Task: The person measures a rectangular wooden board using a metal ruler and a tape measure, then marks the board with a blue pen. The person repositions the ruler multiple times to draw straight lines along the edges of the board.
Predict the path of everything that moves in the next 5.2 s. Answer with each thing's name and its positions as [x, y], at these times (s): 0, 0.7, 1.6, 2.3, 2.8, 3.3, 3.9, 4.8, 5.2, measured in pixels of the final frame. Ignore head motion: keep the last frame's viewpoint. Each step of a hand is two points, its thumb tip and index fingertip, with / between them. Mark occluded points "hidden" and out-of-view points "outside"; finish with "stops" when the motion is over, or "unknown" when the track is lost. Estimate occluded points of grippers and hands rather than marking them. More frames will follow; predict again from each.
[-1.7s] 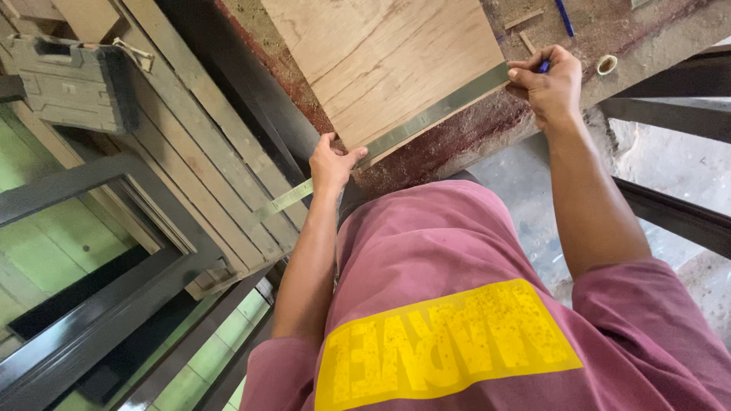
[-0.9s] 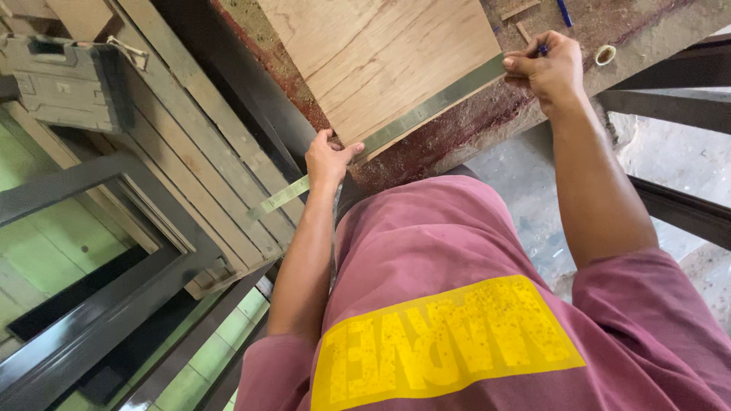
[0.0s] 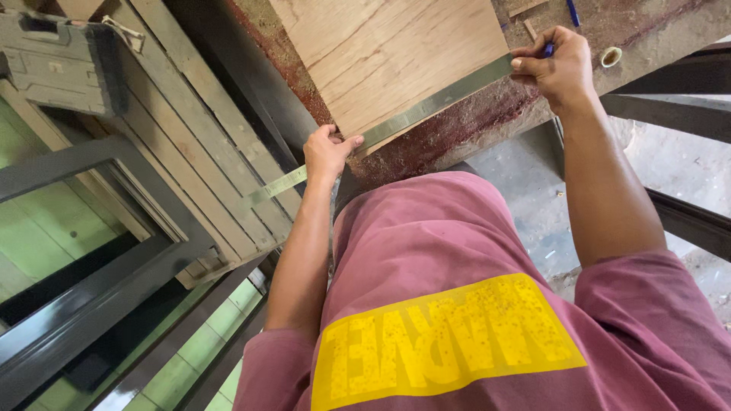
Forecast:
blue pen: [548, 49] [552, 49] [528, 74] [529, 58] [536, 48] [539, 44] [546, 55] [537, 62] [540, 62]
right hand: [512, 58]/[532, 46] [518, 57]/[537, 46] [518, 76]/[513, 76] [510, 68]/[520, 65] [516, 64]/[522, 56] [518, 62]/[523, 47] [520, 68]/[530, 68] [520, 69]/[536, 72] [527, 70]/[538, 72]

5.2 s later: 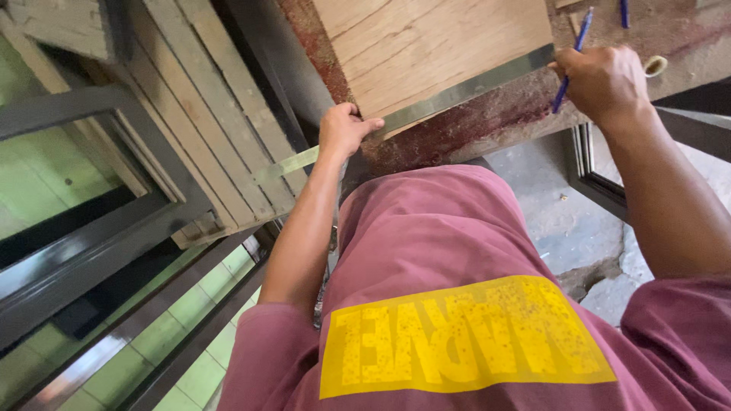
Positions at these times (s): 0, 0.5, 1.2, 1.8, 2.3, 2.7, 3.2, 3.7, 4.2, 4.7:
long metal ruler: [405, 115] [412, 114] [407, 116] [422, 111] [421, 112] [424, 112] [423, 111] [423, 114] [415, 112] [416, 112]
blue pen: [573, 60] [581, 58] [577, 56] [600, 51] [438, 135] [429, 128] [426, 131] [526, 96] [628, 54] [601, 55]
left hand: [381, 124]/[364, 119] [386, 125]/[368, 117] [384, 125]/[368, 120] [391, 121]/[376, 118] [401, 118]/[382, 113] [406, 115]/[387, 112] [405, 116]/[387, 112] [401, 119]/[382, 115] [387, 119]/[372, 113] [387, 121]/[367, 113]
right hand: [558, 67]/[569, 71] [565, 67]/[570, 64] [560, 66]/[574, 70] [575, 74]/[587, 56] [415, 145]/[418, 134] [410, 138]/[410, 130] [406, 139]/[406, 130] [497, 103]/[506, 100] [604, 31]/[604, 28] [557, 46]/[569, 39]

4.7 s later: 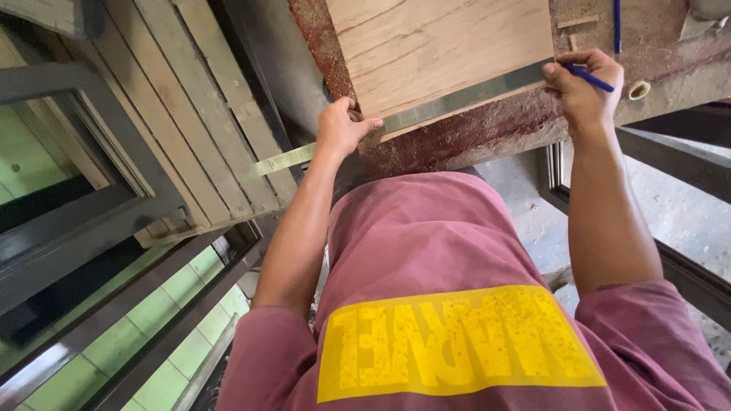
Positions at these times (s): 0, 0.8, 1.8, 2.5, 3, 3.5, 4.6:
long metal ruler: [409, 118] [396, 108] [437, 52] outside outside stops
blue pen: [587, 76] [581, 87] [646, 73] [494, 78] [379, 82] [315, 12] [275, 7]
left hand: [380, 124]/[359, 114] [363, 116]/[346, 120] [440, 73]/[416, 36] outside outside outside [255, 10]/outside
right hand: [548, 65]/[559, 59] [555, 65]/[563, 56] [617, 37]/[629, 41] unknown

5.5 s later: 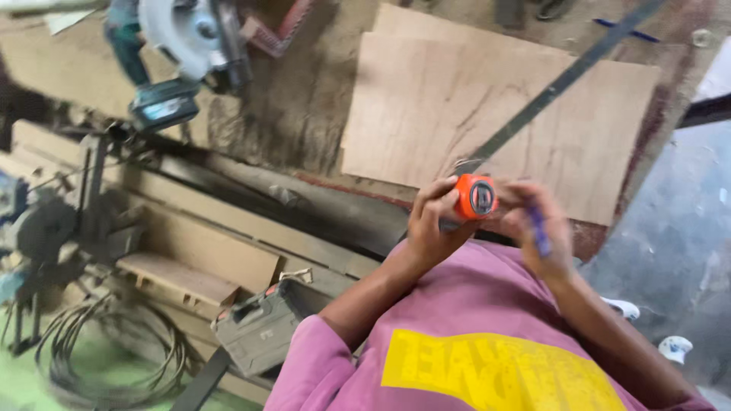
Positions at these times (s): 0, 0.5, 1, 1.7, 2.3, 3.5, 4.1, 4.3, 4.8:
long metal ruler: [560, 85] [560, 85] [560, 85] [560, 85] [539, 84] [651, 111] stops
blue pen: [538, 228] [515, 226] [488, 228] [480, 217] [465, 177] [450, 203] [533, 213] [618, 230] [604, 238]
orange tape measure: [476, 196] [496, 221] [469, 219] [475, 219] [460, 180] [449, 192] [525, 206] [615, 221] [594, 232]
left hand: [485, 214]/[462, 194] [475, 205]/[474, 201] [450, 212]/[451, 216] [344, 181]/[351, 182] [334, 177]/[334, 178] [338, 163]/[335, 167] [334, 162]/[329, 163] [326, 161]/[320, 162] [303, 159]/[299, 159]
right hand: [512, 212]/[518, 189] [490, 241]/[497, 200] [461, 235]/[476, 211] [476, 223]/[473, 204] [463, 190]/[459, 158] [449, 205]/[442, 195] [524, 217]/[521, 204] [597, 229]/[598, 218] [585, 240]/[590, 222]

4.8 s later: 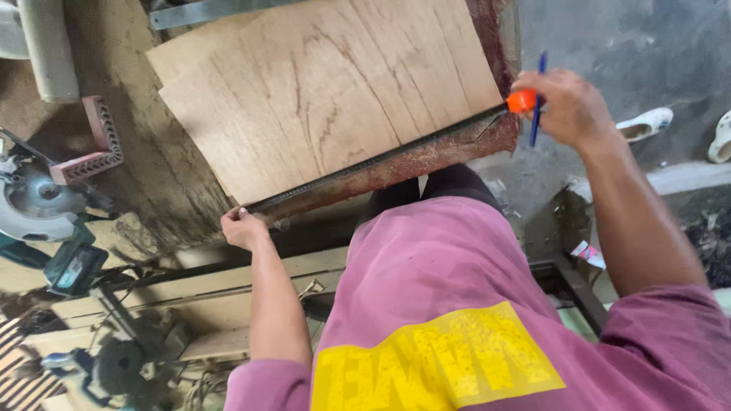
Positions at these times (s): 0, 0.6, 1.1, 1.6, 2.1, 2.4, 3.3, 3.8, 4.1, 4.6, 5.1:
blue pen: [538, 98] [533, 102] [549, 120] [532, 154] [516, 185] [524, 191] [511, 183] stops
orange tape measure: [522, 100] [515, 105] [521, 117] [530, 111] [532, 117] [535, 119] [536, 128] stops
left hand: [239, 207]/[236, 209] [239, 214]/[228, 217] [465, 147]/[482, 122] [469, 143]/[481, 123] [471, 139]/[479, 122] [472, 142]/[481, 125] [469, 145]/[482, 128] stops
right hand: [522, 111]/[514, 91] [515, 118]/[515, 90] [520, 127]/[529, 99] [559, 177]/[566, 154] [498, 167]/[504, 153] [497, 176]/[503, 162] [494, 168]/[508, 151] [496, 166]/[509, 149] stops

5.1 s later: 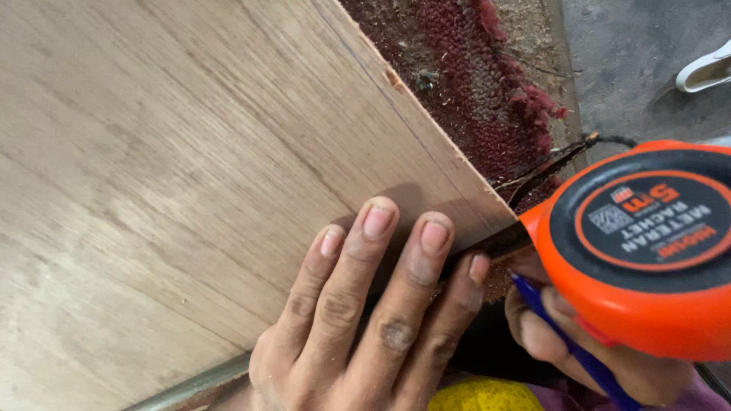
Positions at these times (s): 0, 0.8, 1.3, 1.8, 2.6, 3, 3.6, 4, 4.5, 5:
blue pen: [571, 340] [583, 332] [587, 335] [626, 339] [691, 296] [672, 272] [708, 211] outside [693, 105] [659, 97]
orange tape measure: [642, 245] [643, 239] [641, 237] [639, 236] [623, 139] [626, 210] [608, 174] [602, 131] [569, 176] [570, 177]
left hand: [439, 293]/[469, 251] [442, 296]/[477, 248] [442, 297]/[478, 248] [449, 292]/[484, 244] [480, 273]/[504, 206] [489, 275]/[507, 208] [500, 247]/[518, 176] [460, 211]/[488, 157] [428, 212]/[466, 154] [430, 211]/[468, 157]
right hand: [542, 281]/[557, 234] [556, 267]/[568, 220] [565, 267]/[573, 219] [575, 262]/[583, 213] [577, 240]/[600, 162] [607, 314]/[625, 227] [598, 241]/[607, 196] [555, 211]/[588, 175] [491, 207]/[528, 166] [486, 200]/[522, 163]

